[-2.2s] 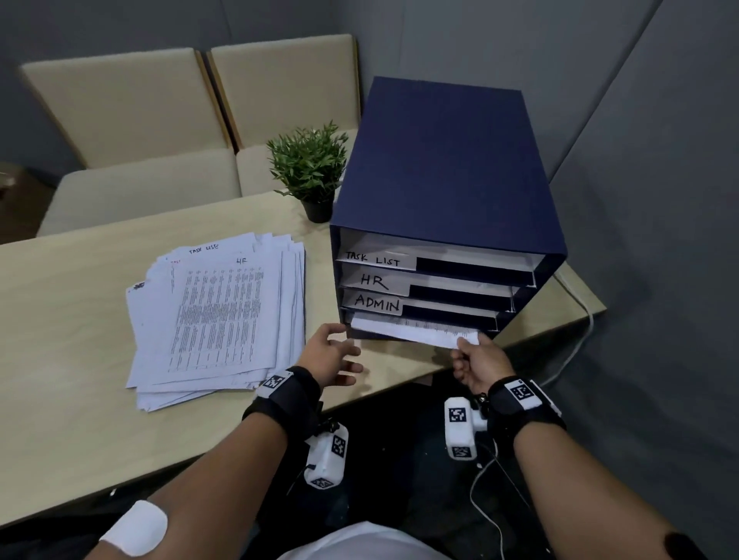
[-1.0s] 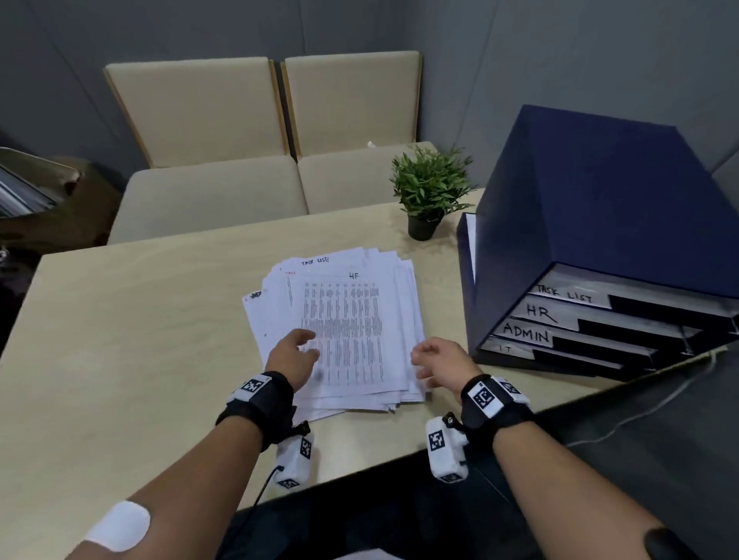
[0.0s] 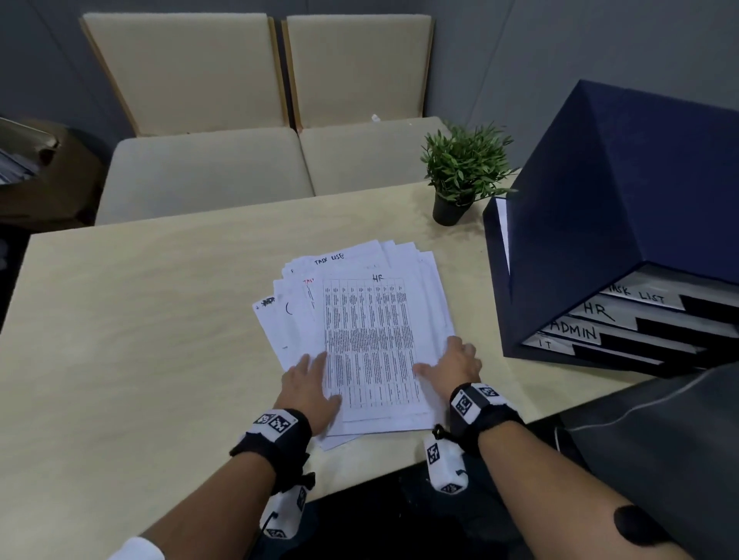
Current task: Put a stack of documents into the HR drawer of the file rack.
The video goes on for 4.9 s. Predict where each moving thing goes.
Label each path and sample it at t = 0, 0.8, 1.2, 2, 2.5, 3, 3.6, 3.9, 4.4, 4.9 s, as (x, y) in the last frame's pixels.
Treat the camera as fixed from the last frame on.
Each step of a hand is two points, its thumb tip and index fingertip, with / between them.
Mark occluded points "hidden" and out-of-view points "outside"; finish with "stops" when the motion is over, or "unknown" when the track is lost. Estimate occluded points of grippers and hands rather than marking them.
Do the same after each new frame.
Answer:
printed documents marked HR: (371, 344) (417, 398) (431, 408) (463, 387) (503, 402) (620, 456) (643, 424) (662, 382) (672, 357) hidden
loose pile of papers: (360, 338) (408, 390) (420, 395) (411, 373) stops
left hand: (336, 390)/(318, 348) (394, 436)/(363, 391) (401, 441)/(360, 404) (416, 432)/(383, 395) (455, 387)/(469, 370) (619, 444)/(626, 415) (596, 395)/(593, 369) (607, 375)/(606, 345) (603, 367)/(610, 332) (602, 341)/(584, 324)
right hand: (417, 364)/(449, 343) (465, 437)/(493, 391) (487, 425)/(497, 423) (542, 399)/(539, 404) (568, 412)/(569, 411) (633, 413)/(610, 396) (714, 402)/(693, 382) outside/(716, 377) (738, 400)/(721, 385) (723, 327)/(713, 323)

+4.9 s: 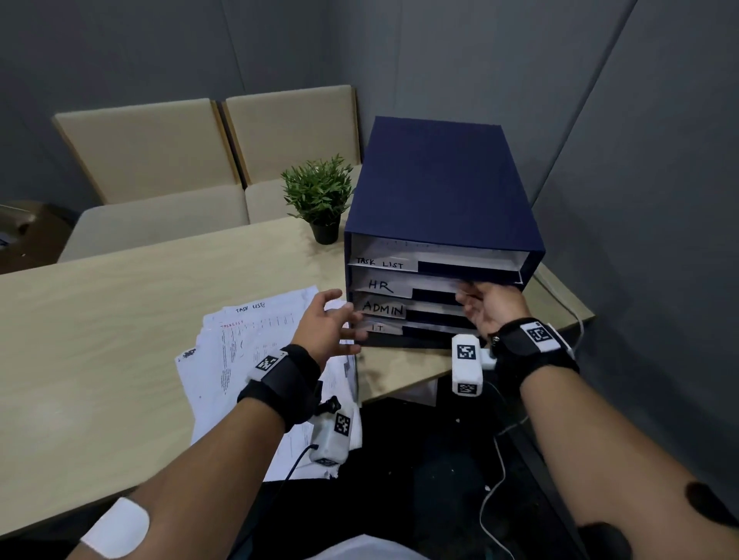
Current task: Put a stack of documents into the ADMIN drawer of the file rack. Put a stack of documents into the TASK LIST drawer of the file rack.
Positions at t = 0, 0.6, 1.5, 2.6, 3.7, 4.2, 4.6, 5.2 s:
printed documents marked ADMIN: (283, 364) (283, 364) (221, 376) (293, 398) (440, 317) (443, 299) hidden hidden
left hand: (348, 303)/(343, 292) (267, 361)/(267, 348) (240, 365)/(221, 349) (297, 362)/(302, 345) (377, 331)/(378, 314) (376, 302)/(373, 304) (347, 320)/(341, 315) (234, 381)/(231, 367)
right hand: (479, 289)/(471, 286) (371, 357)/(374, 356) (344, 412)/(332, 415) (397, 380)/(389, 372) (477, 331)/(469, 320) (470, 316)/(473, 315) (459, 311)/(455, 310) (326, 375)/(329, 373)

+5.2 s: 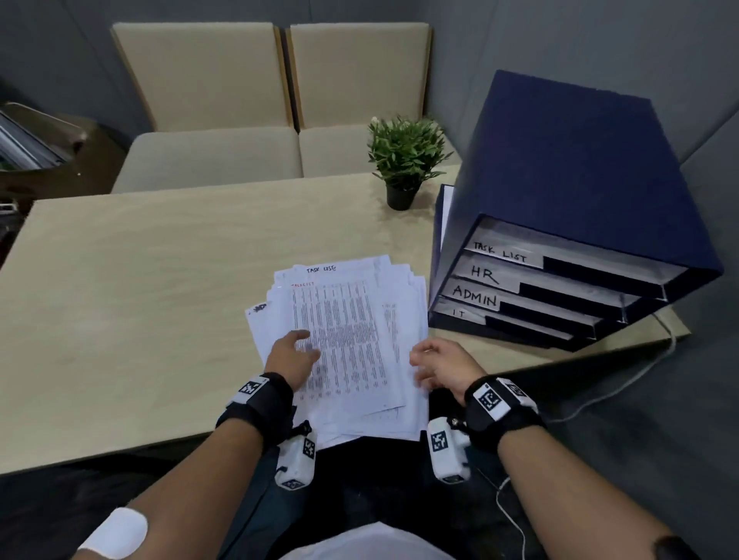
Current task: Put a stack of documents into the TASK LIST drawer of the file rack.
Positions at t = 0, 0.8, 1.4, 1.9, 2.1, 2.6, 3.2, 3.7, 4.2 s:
documents marked TASKLIST in red: (339, 344) (347, 335) (368, 295) (473, 355) (519, 354) (554, 324) (573, 318) (582, 309) (582, 286)
left hand: (315, 348)/(309, 331) (285, 345)/(266, 322) (322, 308)/(320, 292) (413, 320)/(418, 302) (455, 321)/(462, 308) (485, 287)/(497, 280) (502, 317)/(508, 294) (509, 283)/(511, 278) (507, 268)/(504, 254)
right hand: (410, 357)/(414, 355) (390, 358)/(379, 343) (421, 346)/(413, 329) (538, 347)/(525, 329) (589, 341)/(579, 324) (621, 350)/(606, 334) (646, 326)/(633, 317) (663, 302)/(658, 303) (653, 294)/(643, 281)

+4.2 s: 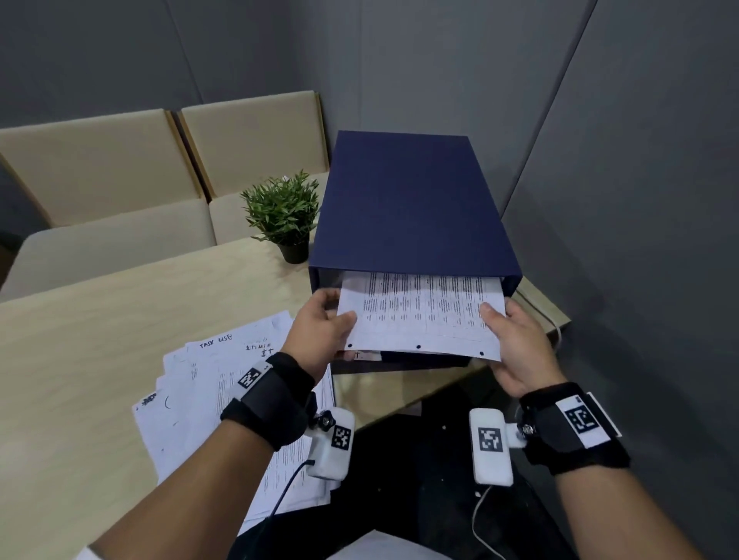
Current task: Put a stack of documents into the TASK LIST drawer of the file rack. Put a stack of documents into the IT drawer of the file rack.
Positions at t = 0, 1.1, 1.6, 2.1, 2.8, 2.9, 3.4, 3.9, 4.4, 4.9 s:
printed documents marked IT: (252, 410) (252, 410) (245, 427) (235, 428) (224, 426) (218, 435) (273, 472) (398, 443) (403, 394) (403, 371)
left hand: (352, 311)/(351, 297) (270, 359)/(272, 346) (221, 444)/(212, 418) (214, 449)/(204, 418) (178, 413)/(181, 416) (174, 415)/(175, 420) (234, 428)/(232, 409) (344, 417)/(339, 394) (347, 379)/(344, 363) (349, 378)/(345, 358)
right hand: (480, 306)/(470, 295) (372, 350)/(374, 350) (303, 444)/(321, 434) (307, 439)/(305, 432) (311, 439)/(312, 427) (308, 432)/(319, 417) (350, 437)/(345, 432) (458, 424)/(449, 418) (450, 410)/(442, 397) (446, 389)/(437, 383)

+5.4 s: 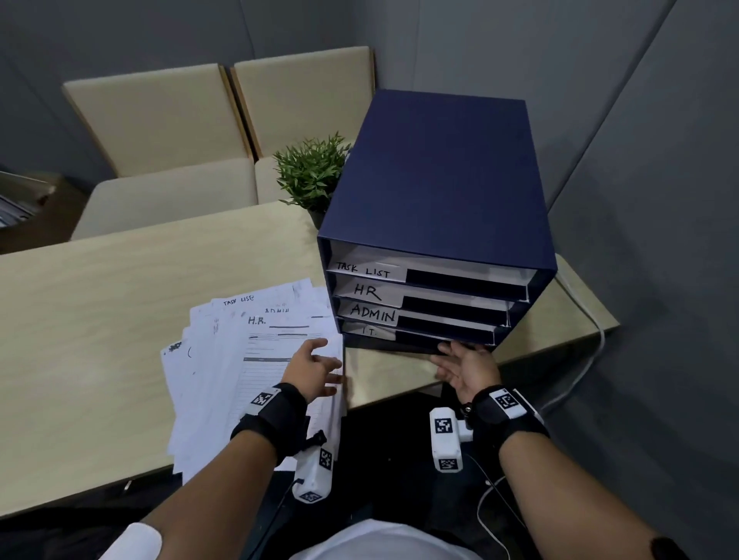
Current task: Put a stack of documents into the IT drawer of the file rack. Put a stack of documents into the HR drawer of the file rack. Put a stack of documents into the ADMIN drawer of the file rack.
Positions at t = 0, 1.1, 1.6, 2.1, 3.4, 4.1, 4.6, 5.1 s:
printed form marked H.R.: (277, 375) (279, 387) (276, 402) (281, 386) (419, 337) hidden hidden hidden
left hand: (332, 362)/(328, 345) (221, 402)/(223, 378) (205, 370)/(194, 345) (214, 357)/(224, 336) (355, 328)/(357, 297) (351, 291)/(354, 288) (307, 325)/(311, 315) (227, 368)/(226, 352)
right hand: (449, 344)/(454, 343) (313, 413)/(326, 408) (325, 423)/(319, 417) (316, 391)/(340, 368) (481, 325)/(477, 321) (472, 304)/(477, 295) (411, 324)/(410, 327) (311, 376)/(319, 377)

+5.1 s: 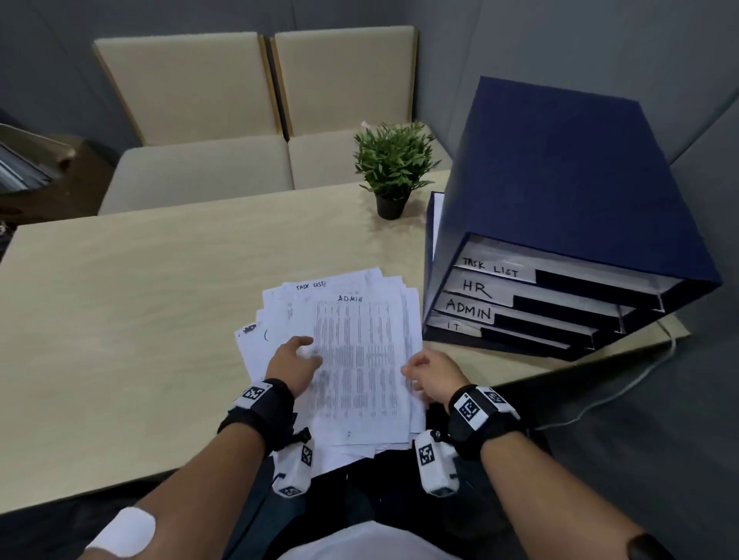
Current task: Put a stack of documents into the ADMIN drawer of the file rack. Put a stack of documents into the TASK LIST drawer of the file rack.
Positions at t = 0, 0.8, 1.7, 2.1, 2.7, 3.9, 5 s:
printed documents marked ADMIN: (356, 364) (360, 366) (396, 399) (495, 419) (519, 381) hidden hidden
left hand: (318, 355)/(311, 338) (308, 366)/(301, 345) (332, 369)/(345, 353) (429, 372)/(428, 359) (447, 347)/(450, 332) (450, 338)/(442, 327) (294, 389)/(288, 368)
right hand: (403, 368)/(409, 370) (424, 379)/(417, 382) (450, 379)/(441, 364) (545, 391)/(533, 377) (564, 392)/(552, 375) (571, 325)/(575, 328) (382, 394)/(401, 388)

